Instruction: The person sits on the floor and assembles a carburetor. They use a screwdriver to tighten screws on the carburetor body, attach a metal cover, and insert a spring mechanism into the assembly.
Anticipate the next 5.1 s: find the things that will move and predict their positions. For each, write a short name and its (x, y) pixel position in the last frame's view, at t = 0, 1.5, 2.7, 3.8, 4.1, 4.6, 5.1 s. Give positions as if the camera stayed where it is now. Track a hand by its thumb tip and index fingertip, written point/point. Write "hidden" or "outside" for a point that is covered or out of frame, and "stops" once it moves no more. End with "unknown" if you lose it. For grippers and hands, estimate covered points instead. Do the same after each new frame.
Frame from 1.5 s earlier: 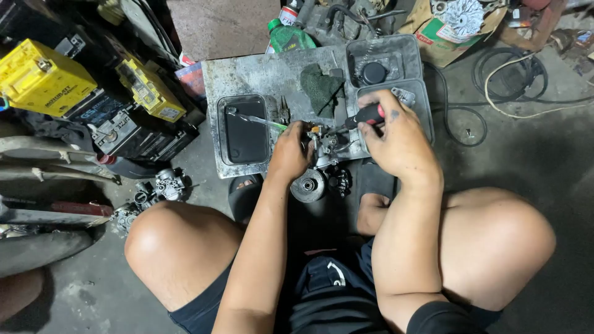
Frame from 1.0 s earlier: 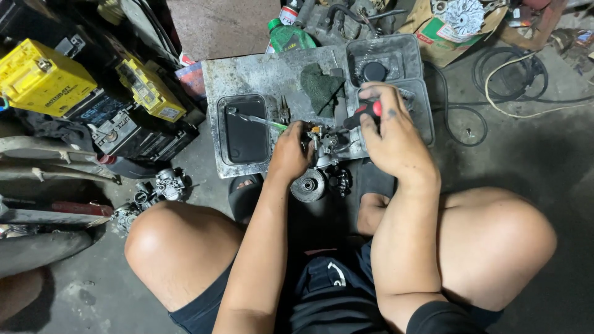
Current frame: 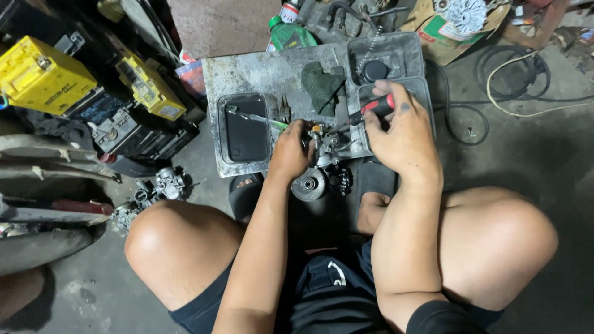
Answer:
red and black screwdriver: (375, 109) (379, 119) stops
right hand: (369, 117)/(376, 86) (361, 117)/(375, 112) (362, 120)/(384, 116) (363, 123)/(374, 112) (365, 126)/(373, 114) (369, 125)/(373, 114) (364, 119)/(373, 119)

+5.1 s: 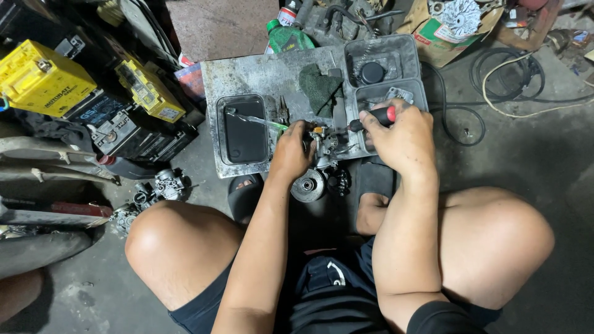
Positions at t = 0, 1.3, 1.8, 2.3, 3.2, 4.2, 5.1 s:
metal carburetor with orange floats: (325, 146) (325, 145) (331, 148) (343, 146) (335, 116) (285, 112) (298, 143)
red and black screwdriver: (375, 118) (385, 87) (354, 91) (361, 93) (410, 66) (353, 74) (357, 81)
left hand: (313, 142)/(311, 128) (315, 144)/(311, 129) (323, 152)/(314, 133) (332, 151)/(331, 128) (314, 130)/(299, 94) (295, 115)/(268, 91) (312, 160)/(286, 88)
right hand: (363, 120)/(372, 119) (351, 106)/(353, 107) (346, 113)/(363, 109) (355, 112)/(352, 118) (363, 105)/(372, 100) (313, 123)/(330, 114) (347, 118)/(359, 101)

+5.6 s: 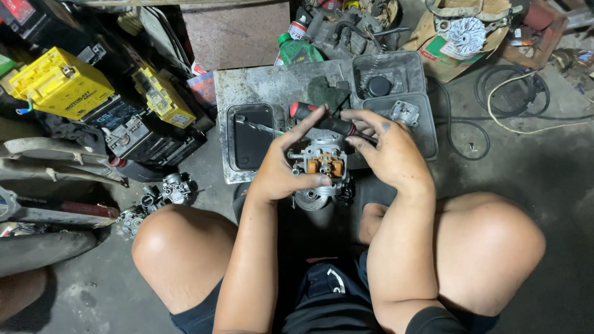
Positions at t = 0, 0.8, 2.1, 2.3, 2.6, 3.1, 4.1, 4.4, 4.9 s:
metal carburetor with orange floats: (321, 162) (314, 153) (307, 148) (310, 148) (313, 150) (326, 157) (324, 155) stops
red and black screwdriver: (321, 120) (310, 110) (300, 107) (303, 108) (307, 110) (323, 118) (323, 97) (322, 94) (317, 91)
removable metal screwdriver shaft: hidden (391, 106) (362, 117) (359, 121) (363, 123) hidden hidden hidden hidden
left hand: (334, 191)/(323, 114) (328, 172)/(301, 100) (323, 163)/(286, 96) (326, 164)/(291, 96) (330, 169)/(300, 102) (340, 177)/(319, 113) (334, 182)/(322, 134) (328, 164)/(322, 134) (326, 157)/(319, 141)
right hand: (350, 143)/(343, 117) (396, 102)/(397, 95) (367, 122)/(374, 109) (366, 127)/(363, 120) (366, 129)/(365, 122) (364, 138)/(353, 117) (336, 155)/(339, 113) (338, 153)/(339, 112) (338, 151)/(338, 108)

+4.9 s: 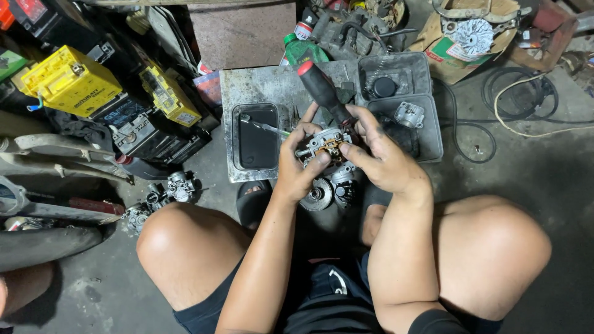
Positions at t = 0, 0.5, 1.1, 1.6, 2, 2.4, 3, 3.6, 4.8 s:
metal carburetor with orange floats: (330, 151) (324, 154) (323, 158) (327, 164) (336, 169) (337, 169) (333, 166) (336, 165) (341, 164)
red and black screwdriver: (322, 91) (313, 93) (314, 93) (424, 54) (462, 82) (431, 84) (409, 106) (399, 99) (404, 127)
left hand: (330, 158)/(323, 141) (322, 148)/(314, 150) (323, 149)/(315, 150) (328, 154)/(320, 156) (338, 156)/(331, 158) (338, 156)/(331, 158) (334, 153)/(327, 156) (332, 154)/(326, 158) (337, 151)/(334, 153)
right hand: (342, 151)/(343, 108) (329, 156)/(324, 114) (328, 155)/(328, 111) (405, 99)/(390, 84) (428, 114)/(393, 102) (404, 116)/(374, 107) (365, 133)/(359, 110) (361, 134)/(464, 78) (367, 131)/(420, 102)

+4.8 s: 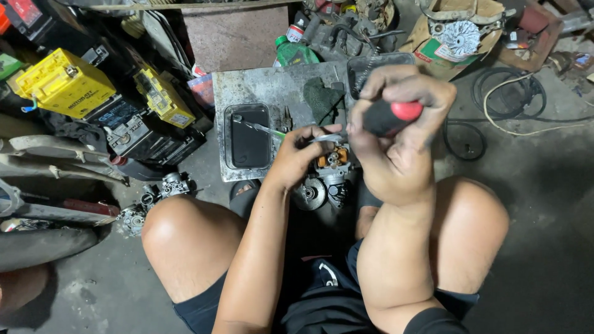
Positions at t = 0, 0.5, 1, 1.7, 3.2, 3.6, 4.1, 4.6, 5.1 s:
red and black screwdriver: (386, 117) (400, 134) (405, 142) (413, 152) (362, 143) (377, 150) (369, 138) (351, 135) (360, 143)
left hand: (327, 147)/(324, 149) (325, 143)/(322, 145) (332, 149)/(328, 148) (338, 152)/(334, 150) (325, 151)/(319, 150) (322, 152)/(319, 147) (317, 132)/(331, 138) (323, 155)/(320, 151) (326, 155)/(317, 152)
right hand: (351, 122)/(399, 92) (426, 165)/(417, 94) (423, 160)/(389, 99) (378, 166)/(426, 125) (371, 150)/(411, 111) (367, 161)/(420, 128) (386, 166)/(411, 116) (386, 150)/(412, 90) (369, 155)/(411, 119)

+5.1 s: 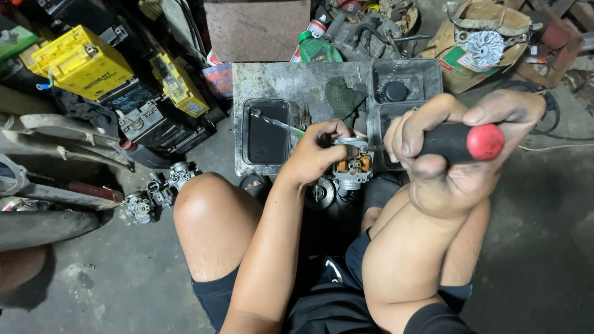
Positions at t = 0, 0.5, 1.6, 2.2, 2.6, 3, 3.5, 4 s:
metal carburetor with orange floats: (352, 163) (350, 156) (324, 137) (320, 142) (322, 145) (326, 143) (329, 134) (351, 117)
red and black screwdriver: (452, 143) (436, 130) (405, 38) (318, 97) (319, 92) stops
left hand: (351, 153)/(343, 149) (341, 148)/(341, 141) (322, 128)/(312, 126) (320, 136)/(307, 107) (321, 137)/(316, 107) (318, 129)/(320, 99) (316, 113)/(318, 99) (362, 129)/(334, 93)
right hand: (429, 156)/(478, 123) (448, 155)/(433, 108) (386, 96)/(386, 74) (342, 105)/(339, 107) (337, 112)/(338, 111) (326, 119)/(330, 118) (373, 103)/(352, 94) (356, 137)/(356, 102)

